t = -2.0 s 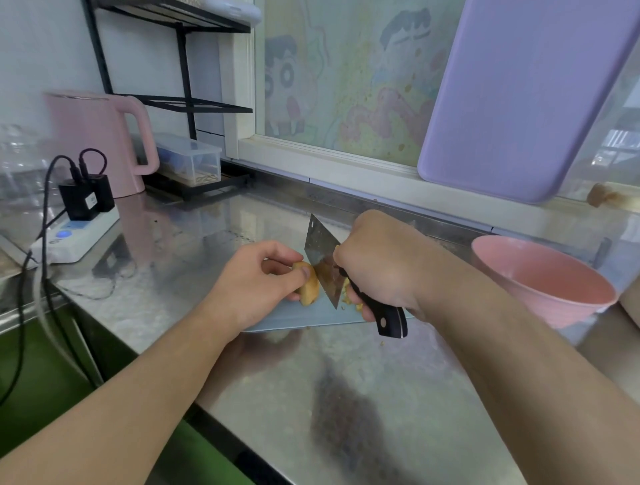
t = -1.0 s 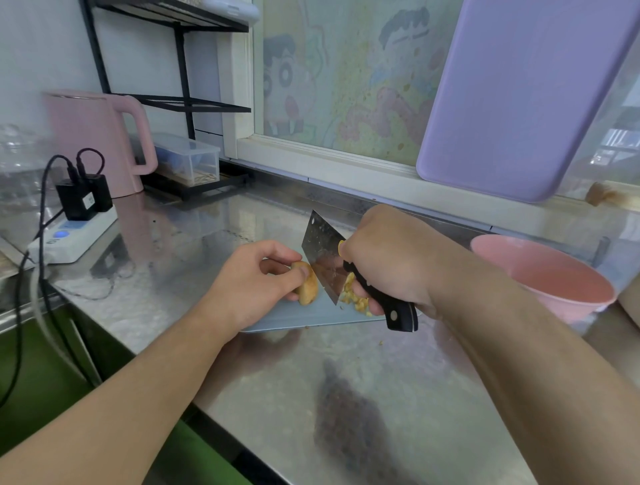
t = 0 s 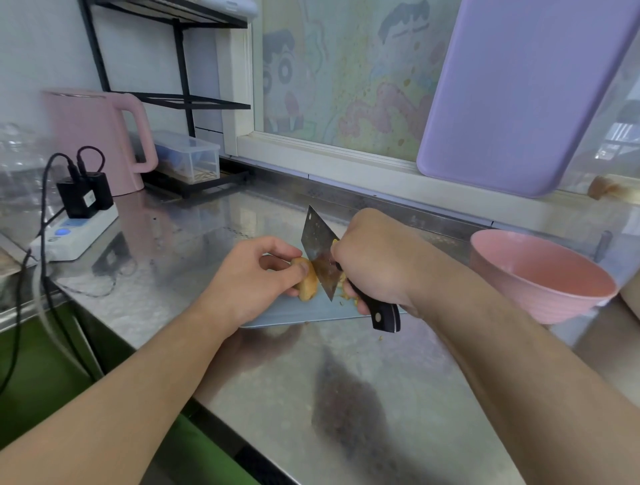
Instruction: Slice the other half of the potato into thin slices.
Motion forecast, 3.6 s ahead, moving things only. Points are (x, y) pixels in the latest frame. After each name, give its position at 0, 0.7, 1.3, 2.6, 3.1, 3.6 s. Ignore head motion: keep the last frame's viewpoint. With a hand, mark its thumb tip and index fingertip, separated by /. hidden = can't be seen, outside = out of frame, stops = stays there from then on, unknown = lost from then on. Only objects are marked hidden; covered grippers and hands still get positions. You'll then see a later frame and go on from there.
cleaver with black handle: (333, 262) (329, 260) (318, 258) (330, 262) (325, 266) (313, 262)
right hand: (347, 250)/(345, 269) (345, 260)/(344, 275) (331, 258)/(327, 274) (351, 262)/(349, 283) (341, 269)/(337, 285) (336, 270)/(328, 285)

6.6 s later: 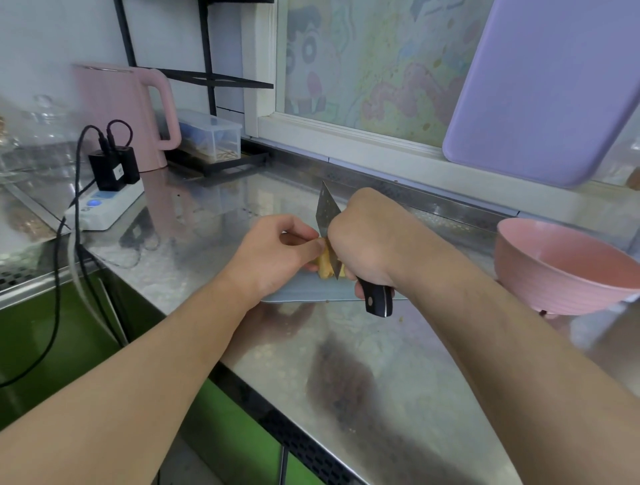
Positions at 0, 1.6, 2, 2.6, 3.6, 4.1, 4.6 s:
cleaver with black handle: (334, 238) hidden (344, 240) (341, 243) (328, 224) (330, 225) (341, 254)

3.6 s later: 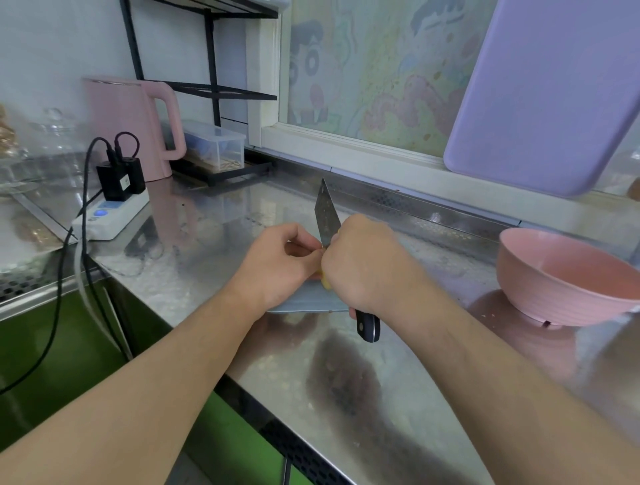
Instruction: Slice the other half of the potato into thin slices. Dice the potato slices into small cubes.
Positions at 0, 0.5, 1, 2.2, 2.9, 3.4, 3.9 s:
cleaver with black handle: (331, 235) (334, 236) (344, 265) (346, 256) (389, 246) (385, 251) (375, 254)
potato half: (325, 279) (327, 279) (328, 274) (330, 271) (341, 271) (332, 265) (327, 248)
left hand: (318, 260)/(317, 256) (320, 259)/(318, 255) (321, 255)/(314, 256) (329, 257)/(326, 252) (357, 295)/(351, 253) (344, 284)/(341, 247) (338, 267)/(337, 225)
right hand: (345, 279)/(356, 279) (353, 280)/(361, 277) (344, 266)/(363, 281) (357, 245)/(357, 269) (410, 245)/(407, 260) (408, 251)/(403, 268) (397, 253)/(394, 267)

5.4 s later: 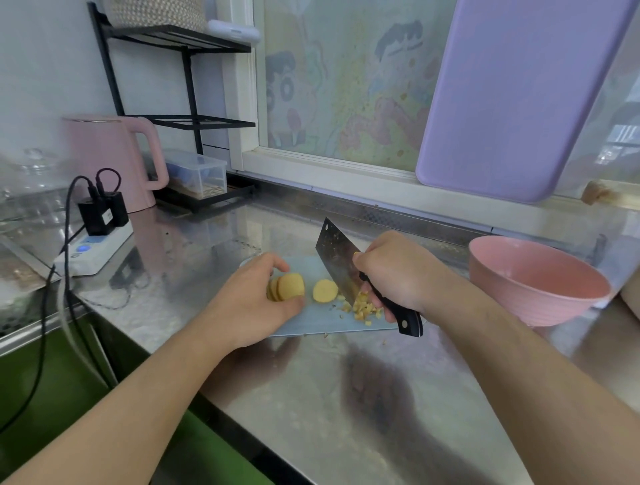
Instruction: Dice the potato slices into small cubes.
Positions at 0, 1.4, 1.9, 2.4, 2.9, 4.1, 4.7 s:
cleaver with black handle: (352, 270) (365, 257) (353, 263) (351, 275) (337, 285) (332, 281) (332, 280)
potato half: (287, 287) (283, 293) (283, 291) (311, 290) (315, 293) stops
left hand: (303, 298)/(292, 270) (274, 258)/(278, 256) (288, 313)/(281, 283) (318, 305)/(309, 274) (312, 285)/(309, 272) (313, 287)/(315, 279) (312, 285)/(314, 277)
right hand: (372, 271)/(368, 286) (385, 258)/(379, 272) (373, 260)/(372, 278) (365, 268)/(364, 288) (346, 277)/(347, 299) (340, 277)/(351, 293) (337, 275)/(351, 293)

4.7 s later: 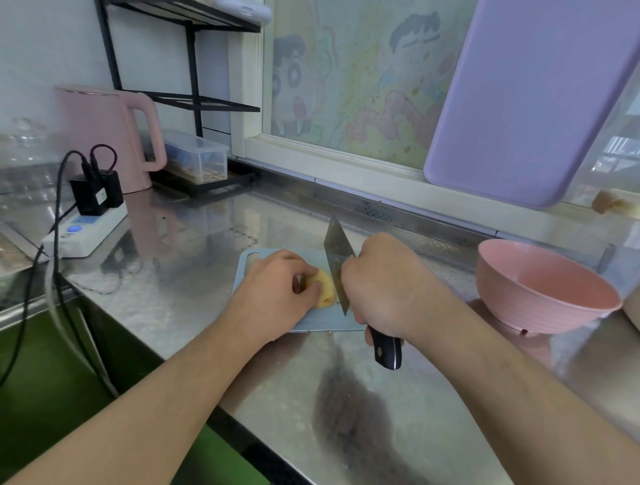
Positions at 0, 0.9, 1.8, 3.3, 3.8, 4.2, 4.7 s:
cleaver with black handle: (344, 277) (335, 266) (335, 264) (344, 262) (333, 265) (326, 262) (325, 262)
right hand: (349, 272)/(364, 292) (341, 299)/(353, 318) (320, 292)/(326, 297) (351, 275)/(355, 285) (339, 292)/(355, 299) (338, 298)/(349, 301) (331, 301)/(343, 312)

